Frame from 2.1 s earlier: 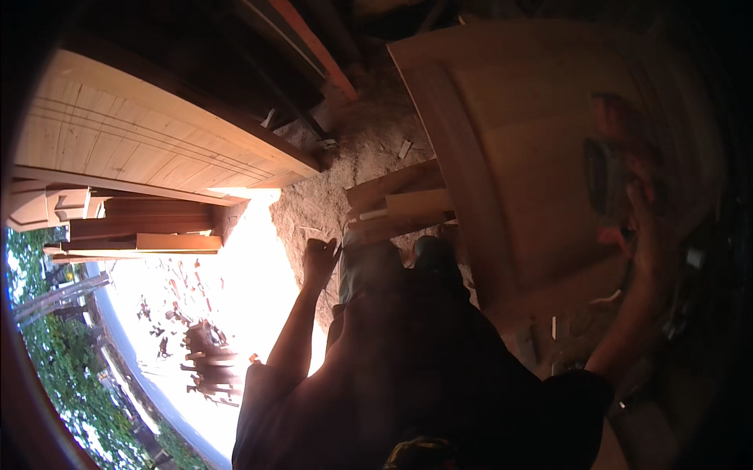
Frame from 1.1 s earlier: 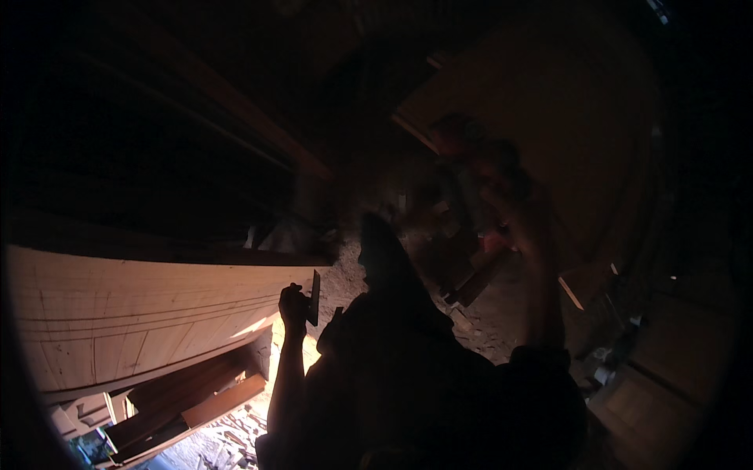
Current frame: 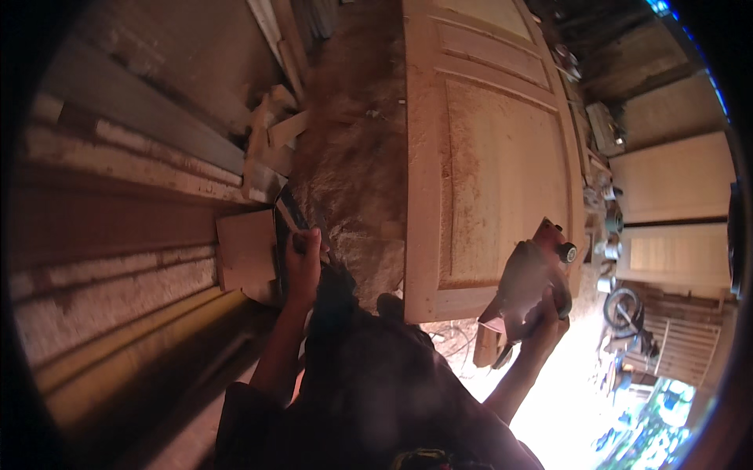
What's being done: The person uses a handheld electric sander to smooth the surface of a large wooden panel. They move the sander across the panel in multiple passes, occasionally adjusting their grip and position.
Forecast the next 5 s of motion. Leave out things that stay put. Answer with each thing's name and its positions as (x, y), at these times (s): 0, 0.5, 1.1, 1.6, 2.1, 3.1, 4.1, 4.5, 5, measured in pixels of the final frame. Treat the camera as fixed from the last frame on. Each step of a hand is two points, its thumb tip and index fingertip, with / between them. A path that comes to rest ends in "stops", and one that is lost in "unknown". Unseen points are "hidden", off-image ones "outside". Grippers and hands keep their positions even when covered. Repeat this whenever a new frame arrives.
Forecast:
red electric planer/sander: (531, 277) (525, 316) (432, 378) (291, 368) (244, 340) (362, 322) (402, 319) (432, 323) (362, 331)
metal try square: (291, 217) (343, 189) (400, 150) (435, 322) (394, 318) (415, 191) stops
orange power cord: (565, 288) (572, 256) (473, 283) (459, 253) (437, 248) (457, 204) (461, 201) (462, 204) (472, 208)
left hand: (314, 233)/(314, 239) (350, 169)/(338, 168) (413, 157)/(410, 144) (409, 342)/(431, 325) (328, 335)/(346, 326) (362, 250)/(379, 232) stops
right hand: (546, 292)/(545, 293) (532, 324)/(546, 323) (449, 403)/(451, 403) (297, 387)/(294, 388) (250, 358)/(244, 356) (355, 329)/(348, 323) (399, 330)/(400, 325) (437, 334)/(428, 331) (356, 340)/(349, 333)

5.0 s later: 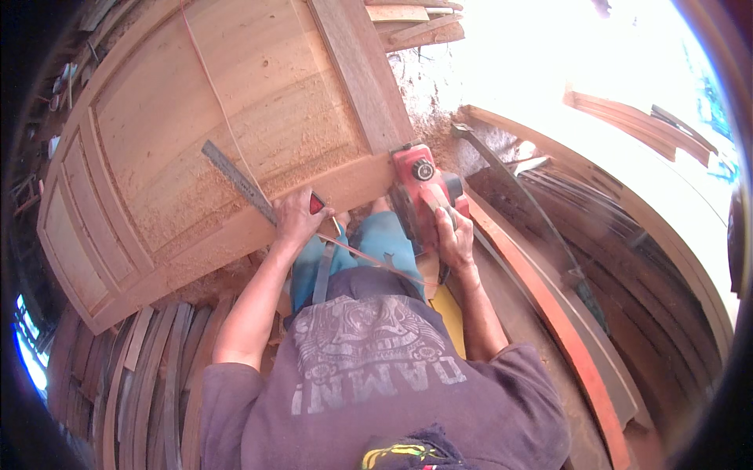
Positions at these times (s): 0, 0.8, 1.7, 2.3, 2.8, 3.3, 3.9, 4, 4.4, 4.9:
red electric planer/sander: (426, 196) (403, 131) (450, 293) (454, 290) (466, 269) (439, 171) (376, 173) (356, 176) (241, 228) (419, 166)
metal try square: (246, 188) (245, 185) (398, 152) (355, 158) (263, 171) (280, 278) (334, 324) (333, 328) (310, 352) (330, 325)
orange power cord: (228, 123) (228, 134) (290, 168) (290, 168) (345, 193) (285, 210) (316, 279) (310, 285) (278, 300) (306, 259)
left hand: (332, 211)/(313, 197) (333, 207)/(314, 194) (451, 229)/(434, 211) (449, 223)/(419, 196) (353, 167)/(328, 154) (309, 233)/(284, 222) (351, 311)/(333, 292) (352, 319)/(333, 300) (328, 346)/(309, 331) (348, 315)/(338, 298)
right hand: (438, 206)/(432, 207) (411, 124)/(408, 126) (478, 292)/(458, 296) (483, 290)/(465, 295) (500, 278)/(480, 278) (454, 191)/(458, 181) (391, 179)/(391, 168) (371, 185)/(369, 172) (256, 246)/(242, 233) (432, 179)/(424, 164)

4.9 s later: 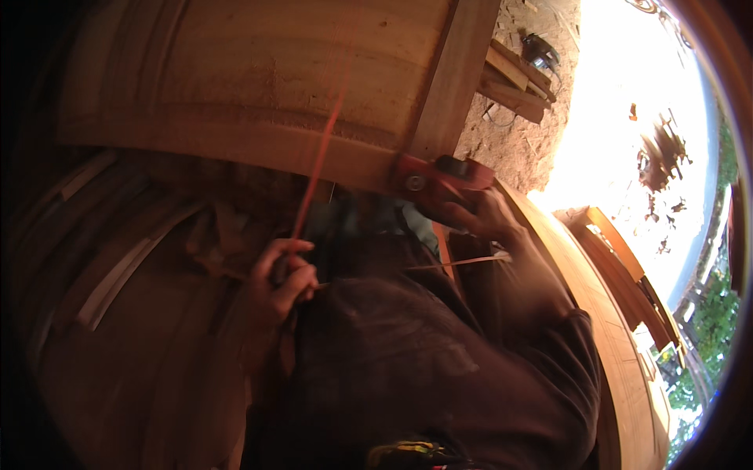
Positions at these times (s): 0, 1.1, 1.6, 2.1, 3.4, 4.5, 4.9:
red electric planer/sander: (441, 190) (328, 143) (240, 135) (230, 146) (368, 164) (346, 190) (452, 197)
metal try square: (282, 268) (252, 264) (227, 265) (207, 275) (284, 310) (309, 301) (318, 297)
orange power cord: (308, 194) (252, 214) (209, 220) (212, 222) (272, 242) (234, 209) (341, 228)
left hand: (306, 269)/(306, 249) (276, 277)/(270, 257) (249, 279)/(243, 260) (225, 293)/(217, 275) (307, 297)/(301, 275) (233, 308)/(234, 297) (353, 294)/(349, 288)
right hand: (446, 207)/(445, 192) (331, 151)/(339, 139) (235, 136)/(236, 125) (233, 164)/(234, 138) (375, 179)/(368, 162) (350, 209)/(358, 183) (462, 219)/(461, 207)

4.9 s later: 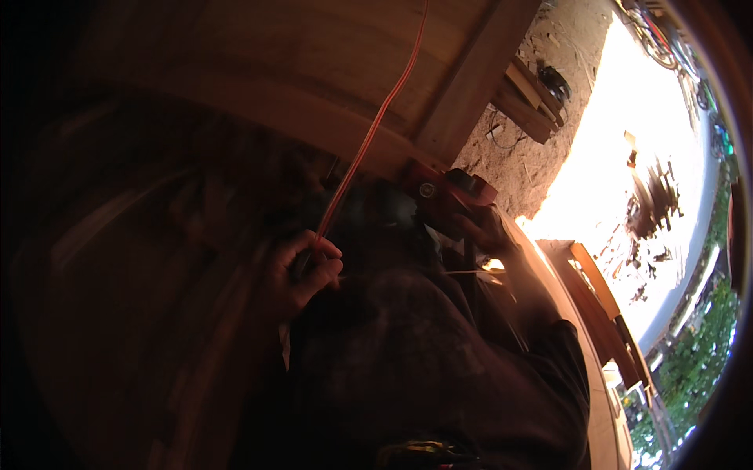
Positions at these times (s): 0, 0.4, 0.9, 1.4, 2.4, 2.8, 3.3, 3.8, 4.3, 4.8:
red electric planer/sander: (447, 197) (412, 174) (351, 140) (283, 99) (177, 62) (170, 67) (336, 102) (274, 68) (238, 73) (182, 73)
metal try square: (301, 263) (279, 281) (248, 269) (177, 229) (133, 197) (109, 194) (174, 133) (123, 153) (115, 137) (108, 139)
orange power cord: (344, 188) (306, 192) (272, 178) (198, 146) (140, 125) (131, 131) (195, 101) (143, 100) (137, 98) (130, 95)
left hand: (339, 266)/(335, 260) (318, 273)/(313, 264) (276, 260)/(271, 243) (192, 221)/(193, 201) (132, 180)/(142, 168) (115, 184)/(117, 179) (172, 170)/(174, 168) (131, 157)/(132, 159) (121, 154)/(122, 154) (112, 150)/(113, 151)
right hand: (454, 220)/(453, 210) (414, 192)/(414, 179) (358, 150)/(351, 132) (301, 112)/(294, 90) (160, 65)/(155, 58) (163, 66)/(174, 54) (343, 108)/(349, 112) (271, 67)/(283, 69) (230, 76)/(251, 76) (173, 84)/(184, 70)

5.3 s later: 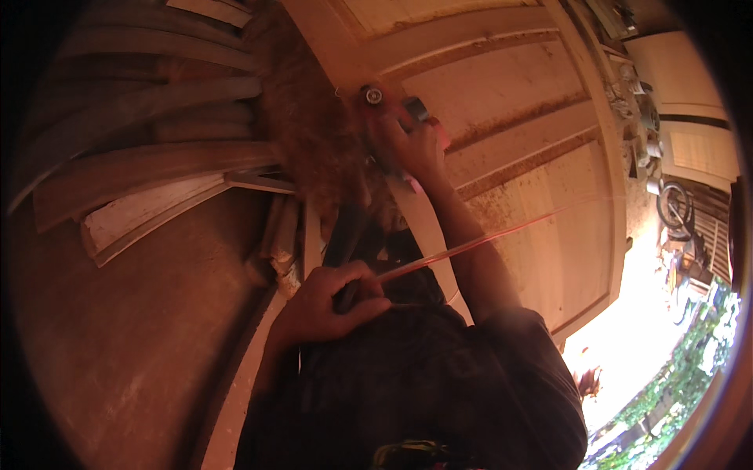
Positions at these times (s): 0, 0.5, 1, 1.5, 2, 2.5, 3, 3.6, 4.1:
red electric planer/sander: (394, 129) (399, 146) (465, 281) (449, 233) (419, 171) (373, 88) (333, 11) (442, 286) (432, 252)
metal try square: (354, 253) (322, 244) (413, 298) (384, 293) (347, 216) (291, 146) (220, 134) (354, 222) (328, 224)
orange power cord: (435, 257) (403, 270) (457, 303) (433, 283) (409, 219) (379, 168) (290, 115) (354, 187) (332, 196)
left hand: (386, 308)/(375, 297) (337, 313)/(326, 300) (414, 351)/(404, 340) (395, 337)/(382, 332) (364, 272)/(351, 268) (312, 199)/(309, 196) (241, 155)/(228, 155) (338, 245)/(322, 243) (311, 247)/(298, 251)
right hand: (380, 128)/(391, 119) (397, 150)/(403, 138) (464, 300)/(465, 292) (448, 242)/(447, 236) (416, 184)/(420, 169) (373, 98)/(366, 81) (313, 6)/(323, 3) (441, 304)/(443, 297) (429, 264)/(433, 260)

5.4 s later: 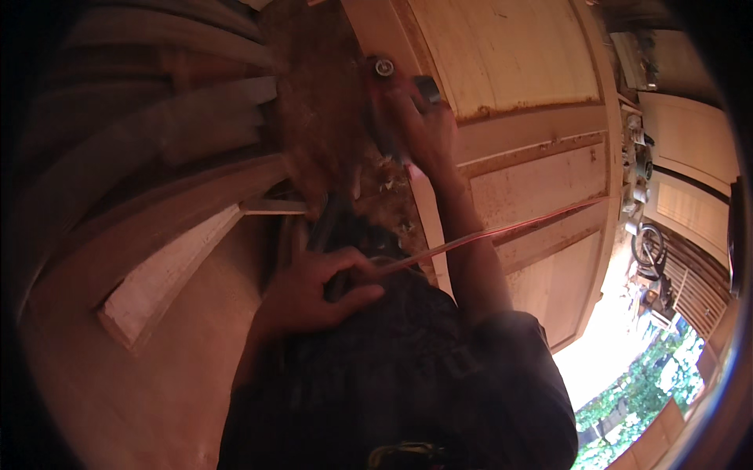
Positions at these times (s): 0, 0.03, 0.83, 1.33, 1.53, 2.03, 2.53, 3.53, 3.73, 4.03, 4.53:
red electric planer/sander: (400, 108) (397, 95) (459, 289) (476, 281) (508, 265) (480, 305) (348, 366) (327, 363) (344, 357) (344, 352) (356, 350)
metal try square: (331, 235) (327, 227) (472, 181) (512, 240) (500, 233) (544, 250) (469, 271) (453, 334) (465, 301) (466, 267) (468, 266)
orange power cord: (429, 253) (428, 247) (508, 135) (557, 196) (548, 179) (503, 293) (458, 330) (459, 392) (470, 365) (456, 334) (456, 330)
left hand: (376, 295)/(372, 280) (375, 291)/(372, 275) (446, 180)/(425, 160) (519, 234)/(506, 222) (507, 224)/(489, 216) (513, 280)/(508, 271) (425, 323)/(428, 311) (403, 406)/(411, 388) (416, 372)/(423, 354) (419, 328)/(423, 313) (424, 316)/(427, 305)
right hand: (391, 105)/(399, 97) (387, 92)/(393, 80) (459, 295)/(444, 287) (482, 288)/(466, 279) (523, 270)/(510, 262) (498, 324)/(484, 310) (369, 394)/(357, 375) (368, 379)/(356, 366) (359, 379)/(346, 367) (354, 372)/(340, 360) (371, 369)/(356, 357)

